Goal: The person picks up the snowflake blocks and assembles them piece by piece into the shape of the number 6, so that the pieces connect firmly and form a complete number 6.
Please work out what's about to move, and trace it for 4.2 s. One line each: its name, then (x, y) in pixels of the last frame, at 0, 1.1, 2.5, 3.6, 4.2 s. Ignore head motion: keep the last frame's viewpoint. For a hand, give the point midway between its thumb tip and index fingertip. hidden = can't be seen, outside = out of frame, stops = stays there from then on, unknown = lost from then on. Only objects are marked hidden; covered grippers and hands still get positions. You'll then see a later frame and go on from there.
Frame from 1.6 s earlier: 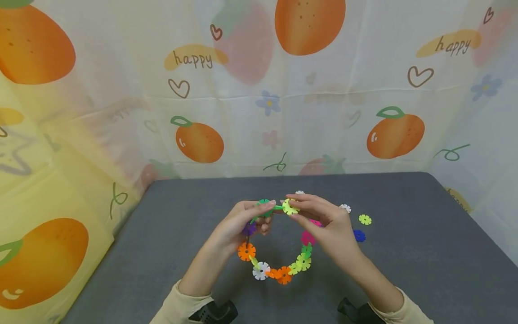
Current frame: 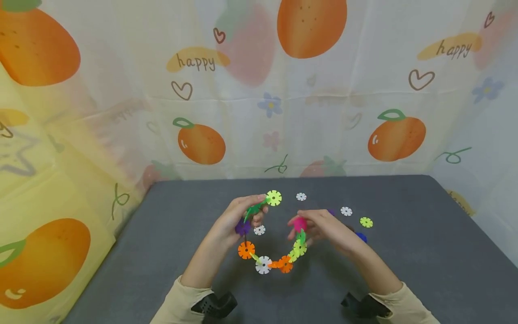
multicolored snowflake block ring: (274, 265) (272, 251) (270, 265) stops
white snowflake block: (260, 229) (260, 229) (260, 229) (263, 230) (284, 210)
left hand: (263, 201) (246, 191) (256, 208) stops

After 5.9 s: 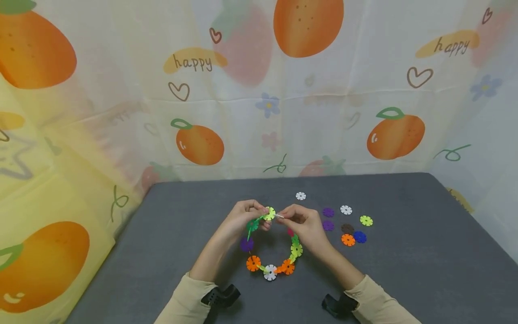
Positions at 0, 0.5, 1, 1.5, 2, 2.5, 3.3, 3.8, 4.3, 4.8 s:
multicolored snowflake block ring: (278, 270) (278, 270) (283, 261) (297, 248) (306, 245) (303, 247) (298, 248) (298, 244) (306, 244) (303, 248)
white snowflake block: (279, 216) (279, 214) (275, 210) (273, 206) (277, 207) (280, 213) stops
left hand: (263, 212) (263, 210) (263, 207) (268, 207) (272, 208) (275, 215) stops
right hand: (275, 219) (274, 215) (288, 223) (288, 205) (287, 201) (284, 207) (285, 205) (289, 207) stops

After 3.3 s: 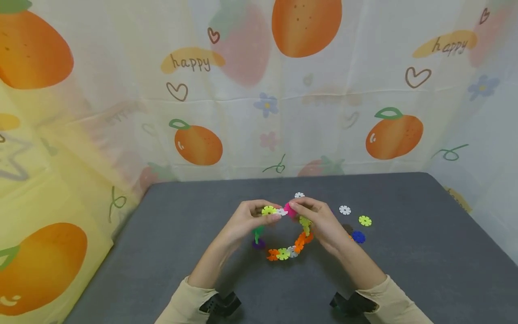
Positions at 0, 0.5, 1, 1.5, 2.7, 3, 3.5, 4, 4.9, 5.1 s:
multicolored snowflake block ring: (297, 248) (297, 245) (305, 245) (302, 248) (303, 246) (303, 252) (303, 249) (302, 256) (306, 257) (308, 255)
right hand: (284, 206) (288, 207) (289, 208) (287, 209) (291, 211) (290, 210) (291, 213) (288, 216) (289, 207) (291, 205)

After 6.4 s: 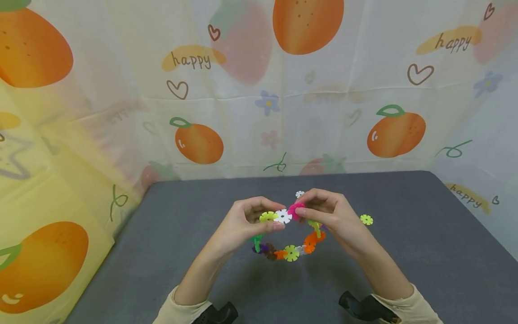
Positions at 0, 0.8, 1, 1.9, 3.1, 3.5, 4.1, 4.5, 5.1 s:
multicolored snowflake block ring: (308, 249) (301, 243) (299, 241) (307, 247) (297, 256) (302, 266) (303, 284) (302, 283) (295, 274)
white snowflake block: (282, 216) (283, 210) (282, 211) (286, 209) (282, 217) (282, 229) (294, 237) (301, 235) (305, 229)
pink snowflake block: hidden hidden hidden hidden (318, 223) (315, 223) (312, 220) (298, 214) (298, 211)
left hand: (279, 217) (278, 211) (278, 212) (283, 211) (262, 217) (264, 230) (273, 233) (274, 227) (274, 224)
right hand: (293, 208) (293, 206) (293, 207) (292, 204) (296, 215) (308, 218) (305, 220) (293, 213) (293, 208)

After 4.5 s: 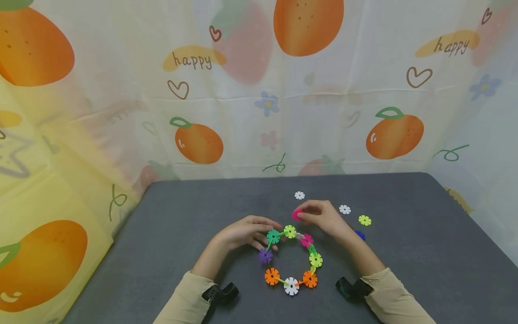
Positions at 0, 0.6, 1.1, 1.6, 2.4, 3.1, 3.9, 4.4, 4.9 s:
multicolored snowflake block ring: (300, 283) (293, 274) (289, 286) (283, 295) (285, 290) (279, 291) (279, 290) (280, 296) (278, 297)
white snowflake block: (299, 236) (304, 229) (314, 235) (316, 242) (316, 238) (316, 245) stops
pink snowflake block: (297, 214) (297, 211) (290, 205) (291, 210) (295, 213) (297, 217) (296, 216) stops
left hand: (273, 227) (273, 224) (276, 219) stops
right hand: (292, 214) (292, 208) (286, 203) (288, 209) (292, 213) (297, 219) (293, 219) (295, 217) (297, 211)

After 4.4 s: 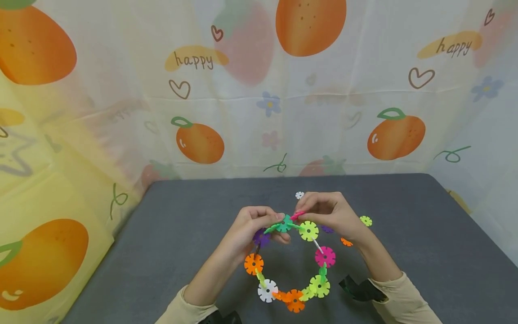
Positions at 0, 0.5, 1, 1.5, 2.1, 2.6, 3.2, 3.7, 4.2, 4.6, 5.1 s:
multicolored snowflake block ring: (280, 296) (278, 297) (278, 297) (281, 296) (281, 280) (280, 272) (275, 281) (277, 285) (279, 295) (277, 301) (274, 304)
white snowflake block: (318, 246) (316, 246) (316, 247) (318, 249) (311, 237) (306, 232) (306, 235) (307, 233) (309, 237) (310, 246) (306, 245)
pink snowflake block: (297, 215) (298, 213) (296, 215) (297, 219) (291, 213) (286, 211) (286, 210) (282, 207) (283, 212) stops
purple snowflake block: hidden hidden hidden hidden (329, 213) (328, 213) (313, 199) (299, 195) (300, 202) (299, 209) (301, 207)
left hand: (277, 220) (277, 219) (278, 220) (281, 221) (277, 214) (273, 213) (274, 212) (274, 209) (275, 212) (275, 217) (273, 217)
right hand: (296, 217) (298, 212) (296, 216) (297, 222) (303, 200) (321, 215) (307, 201) (297, 196) (298, 203) (299, 212) (300, 210)

